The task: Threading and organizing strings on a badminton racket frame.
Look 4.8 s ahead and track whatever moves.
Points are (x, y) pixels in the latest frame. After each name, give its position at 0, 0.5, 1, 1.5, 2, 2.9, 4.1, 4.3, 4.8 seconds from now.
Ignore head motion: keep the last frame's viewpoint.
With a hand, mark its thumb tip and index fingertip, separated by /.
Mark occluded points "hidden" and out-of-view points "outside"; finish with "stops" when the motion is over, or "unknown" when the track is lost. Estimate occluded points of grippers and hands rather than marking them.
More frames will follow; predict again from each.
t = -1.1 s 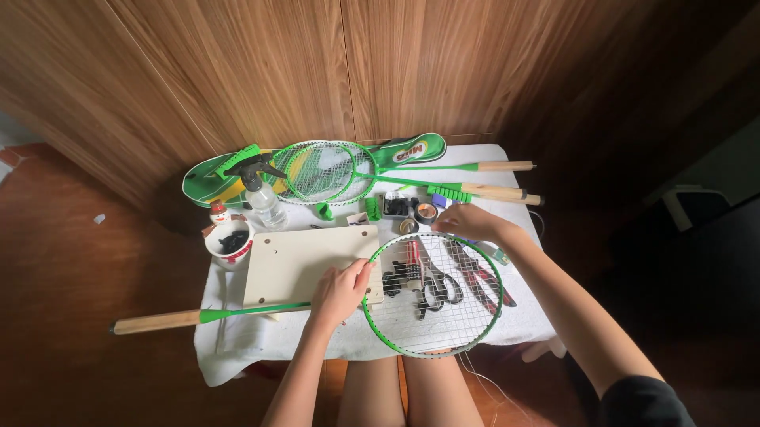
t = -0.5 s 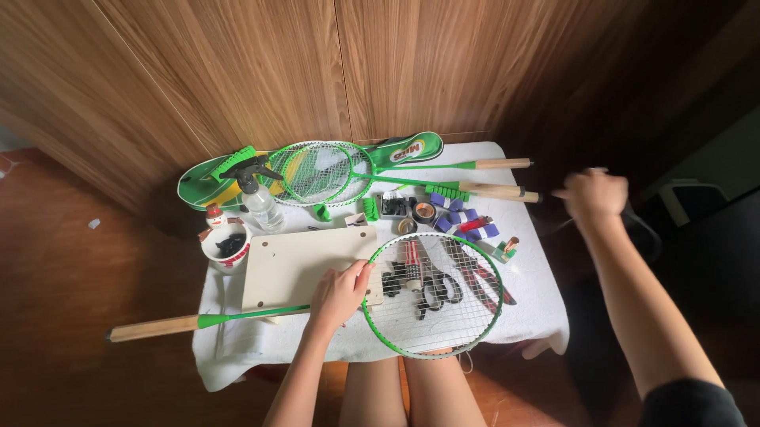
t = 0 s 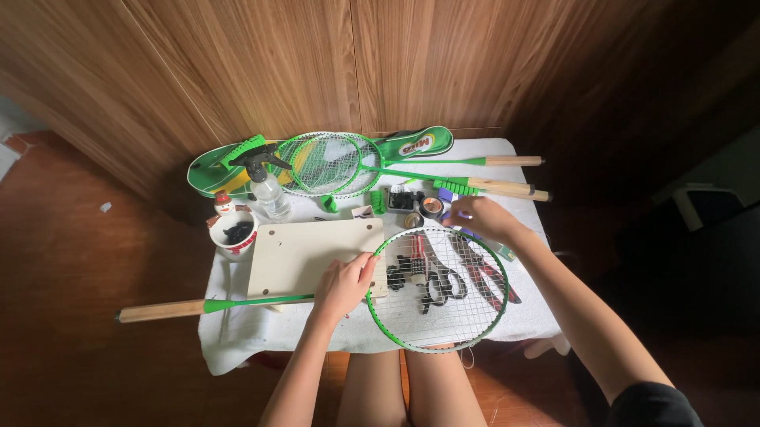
thin white racket string: (444, 225) (492, 219) (473, 212) (431, 220) (448, 220) (441, 221) (441, 219) (436, 217) (427, 226)
left hand: (375, 262)/(372, 262) (376, 260)/(374, 259) (377, 261)/(373, 263) (377, 260)/(373, 260) (374, 261)/(372, 260) (374, 262)/(372, 260) (444, 300)/(450, 293) (422, 280)/(429, 265) (379, 262)/(387, 238)
right hand: (445, 224)/(450, 222) (492, 217)/(505, 203) (477, 204)/(480, 197) (436, 204)/(430, 219) (450, 196)/(446, 209) (442, 208)/(443, 221) (445, 202)/(442, 213) (449, 202)/(433, 208) (433, 224)/(432, 225)

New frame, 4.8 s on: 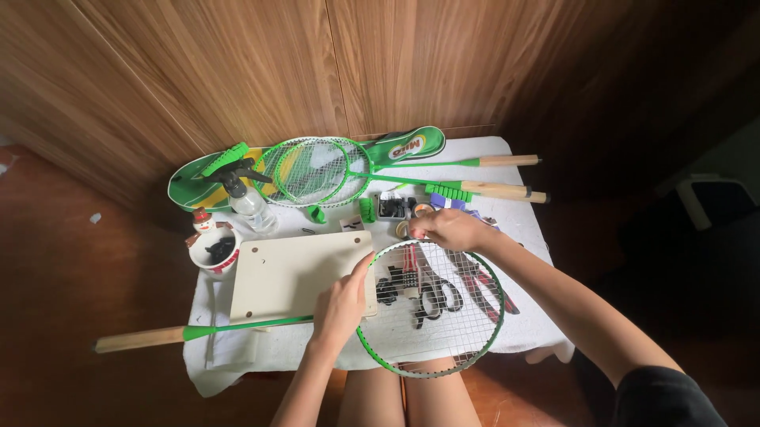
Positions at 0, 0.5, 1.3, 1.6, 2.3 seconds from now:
thin white racket string: (412, 237) (434, 224) stops
left hand: (362, 278)/(369, 252) (360, 271)/(361, 243) (417, 290)/(431, 283) (421, 278)/(429, 270) (418, 265)/(423, 258)
right hand: (419, 235)/(418, 236) (438, 196)/(434, 211) stops

